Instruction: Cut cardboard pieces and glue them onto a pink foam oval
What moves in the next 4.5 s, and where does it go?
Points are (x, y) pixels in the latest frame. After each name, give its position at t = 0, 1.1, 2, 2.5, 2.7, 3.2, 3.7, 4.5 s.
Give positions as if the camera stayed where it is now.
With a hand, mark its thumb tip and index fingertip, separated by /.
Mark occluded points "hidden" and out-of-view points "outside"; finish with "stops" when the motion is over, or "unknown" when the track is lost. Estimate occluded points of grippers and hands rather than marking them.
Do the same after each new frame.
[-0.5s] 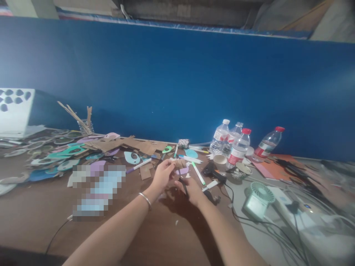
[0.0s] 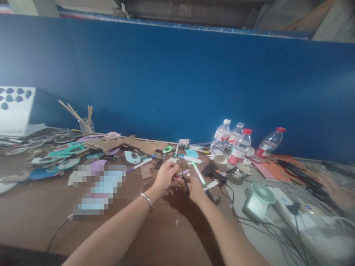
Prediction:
black-handled scissors: (185, 180) (184, 182) (187, 178) (194, 172) (195, 172) (198, 172) (204, 171) (214, 170)
tiny trimmed cardboard piece: (179, 168) (183, 171) (179, 169) (183, 174) (183, 174) (184, 172) hidden hidden
left hand: (179, 166)/(176, 170) (184, 167)/(183, 168) (178, 170)/(175, 168) (185, 173)/(183, 176) (184, 172)/(181, 175) (181, 173)/(183, 175) (181, 174)/(183, 175) (175, 172)/(174, 175)
right hand: (178, 180)/(176, 184) (175, 183)/(177, 186) (179, 176)/(182, 186) (185, 174)/(184, 176) (186, 172)/(186, 174) (190, 172)/(190, 174) unknown

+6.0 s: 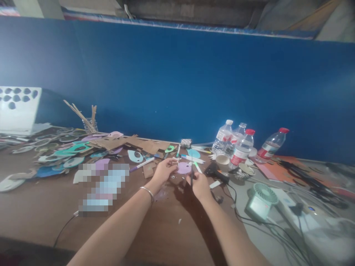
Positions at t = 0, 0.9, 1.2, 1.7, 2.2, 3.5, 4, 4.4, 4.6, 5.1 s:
black-handled scissors: (192, 176) (185, 183) (188, 177) (211, 171) (196, 173) (195, 175) (191, 176) (191, 176) (189, 178) (187, 180)
large notched cardboard sheet: (142, 143) (142, 143) (142, 143) (142, 143) (142, 143) (139, 140) (135, 138) (145, 133) (151, 129) (165, 145)
tiny trimmed cardboard piece: (177, 161) (176, 160) (172, 159) hidden hidden (171, 173) (171, 173) (171, 173) (171, 173) hidden
left hand: (178, 166)/(177, 163) (178, 162)/(173, 160) (173, 161)/(171, 158) (184, 183)/(189, 178) (183, 174)/(184, 172) (152, 146)/(141, 145) (149, 147)/(137, 141) unknown
right hand: (187, 176)/(188, 179) (178, 182)/(182, 191) (183, 176)/(185, 183) (206, 166)/(201, 173) (189, 172)/(189, 173) (189, 173)/(188, 174) (186, 175)/(186, 176) (187, 175)/(186, 175) (183, 177)/(184, 178) (179, 181)/(180, 183)

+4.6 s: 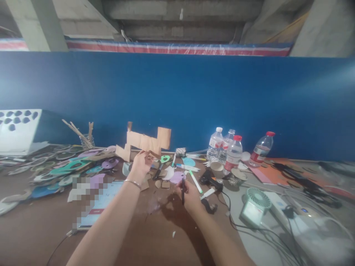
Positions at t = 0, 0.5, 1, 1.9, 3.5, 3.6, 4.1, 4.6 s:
black-handled scissors: (183, 188) (181, 190) (182, 189) (183, 189) (186, 185) (187, 186) (186, 185) (190, 185)
large notched cardboard sheet: (143, 143) (152, 159) (155, 163) (157, 165) (161, 168) stops
left hand: (150, 152)/(149, 153) (172, 165)/(169, 167) (175, 168)/(170, 175) (179, 168)/(174, 174) (184, 172)/(182, 179) (185, 173)/(184, 179) (183, 172)/(182, 176) (186, 174)/(185, 179)
right hand: (177, 188)/(178, 188) (173, 192)/(174, 194) (175, 188)/(176, 195) (176, 188)/(180, 195) (179, 184)/(182, 193) (181, 183)/(181, 189) (179, 184)/(185, 194) (182, 183)/(187, 192)

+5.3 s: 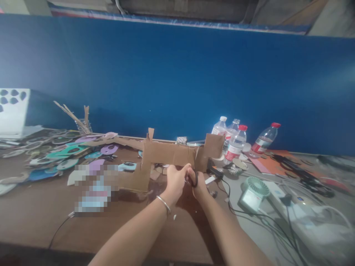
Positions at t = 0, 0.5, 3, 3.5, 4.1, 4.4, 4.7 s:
black-handled scissors: (194, 171) (194, 171) (185, 174) (185, 175) (186, 172) (190, 170) (197, 166)
large notched cardboard sheet: (166, 154) (165, 154) (171, 132) (172, 132) (177, 130) (184, 127) (176, 147)
small cardboard rectangle: hidden hidden hidden hidden hidden (181, 162) (175, 157)
left hand: (191, 164)/(189, 171) (189, 163)/(187, 168) (178, 153)/(178, 151) (179, 154)/(179, 152) (181, 157)/(181, 155) (182, 156)/(180, 158) (175, 155)/(173, 153)
right hand: (188, 169)/(189, 180) (189, 168)/(188, 180) (179, 176)/(181, 181) (179, 176)/(180, 181) (183, 175)/(183, 177) (189, 169)/(188, 176) (198, 159)/(189, 170)

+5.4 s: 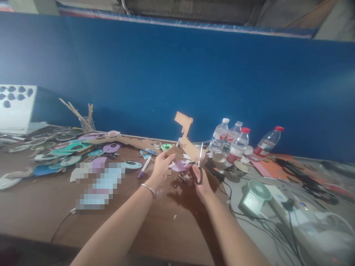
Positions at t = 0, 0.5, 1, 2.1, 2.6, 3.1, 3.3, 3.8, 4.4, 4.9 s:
black-handled scissors: (199, 166) (191, 170) (202, 167) (188, 178) (187, 178) (185, 176) (185, 175) (186, 176) (187, 174) (188, 173)
small cardboard rectangle: (174, 153) (179, 160) (186, 164) (177, 154) (177, 155) (177, 154) (176, 153) (177, 156) (180, 158) (181, 160)
left hand: (175, 154)/(176, 152) (181, 160)/(180, 159) (188, 169)/(185, 173) (179, 157)/(178, 162) (180, 158)/(178, 162) (179, 157)/(177, 165) (179, 158)/(176, 165) (181, 159)/(177, 165) (183, 161)/(178, 168) (185, 163)/(181, 168)
right hand: (195, 165)/(188, 169) (182, 171)/(183, 171) (191, 166)/(194, 169) (179, 176)/(177, 177) (178, 176)/(177, 178) unknown

